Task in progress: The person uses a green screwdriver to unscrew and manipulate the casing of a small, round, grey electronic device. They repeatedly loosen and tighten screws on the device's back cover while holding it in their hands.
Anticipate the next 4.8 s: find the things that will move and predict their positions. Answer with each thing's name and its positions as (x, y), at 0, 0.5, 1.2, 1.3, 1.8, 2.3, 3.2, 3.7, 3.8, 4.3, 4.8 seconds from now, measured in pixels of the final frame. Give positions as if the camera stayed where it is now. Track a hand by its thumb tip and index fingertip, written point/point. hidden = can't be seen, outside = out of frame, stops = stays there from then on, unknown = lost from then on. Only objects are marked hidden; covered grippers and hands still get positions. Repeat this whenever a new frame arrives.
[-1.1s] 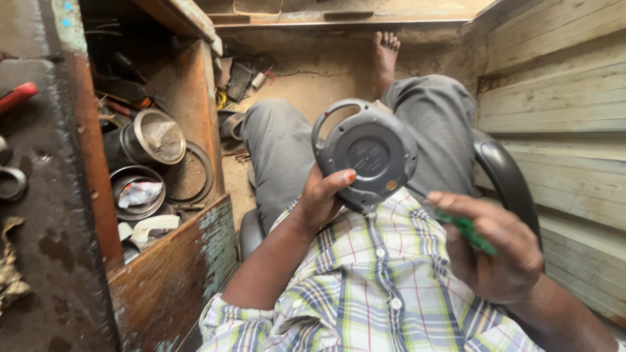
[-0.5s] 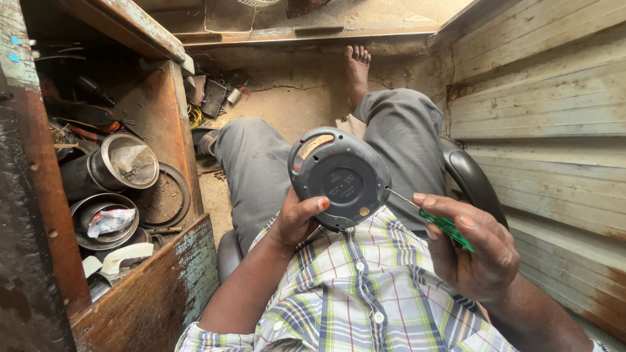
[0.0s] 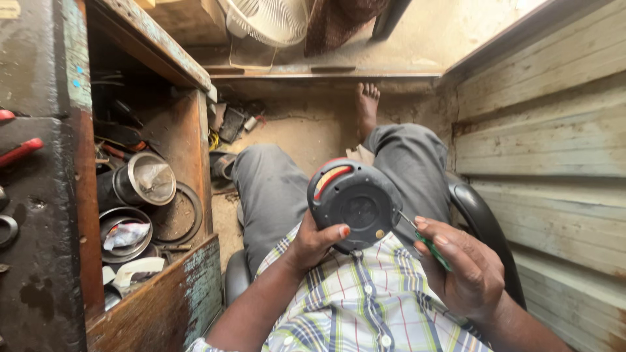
round grey electronic device: (355, 204) (356, 197) (382, 187) (383, 187) (382, 187) (381, 186) (385, 185) (389, 186) stops
green screwdriver: (426, 242) (429, 226) (435, 208) (435, 208) (430, 207) (427, 211) (441, 209) stops
left hand: (346, 229)/(353, 195) (349, 210)/(353, 182) (377, 194)/(382, 176) (376, 193)/(381, 175) (375, 194)/(379, 176) (375, 191)/(379, 172) (376, 192)/(380, 176) (381, 196)/(382, 172) stops
right hand: (416, 242)/(437, 235) (409, 227)/(442, 219) (423, 208)/(442, 206) (424, 209)/(441, 206) (425, 213)/(435, 209) (422, 214)/(429, 210) (427, 209)/(452, 214) (434, 222)/(450, 222) (435, 224)/(447, 222) (442, 227)/(438, 216) (432, 225)/(448, 211)

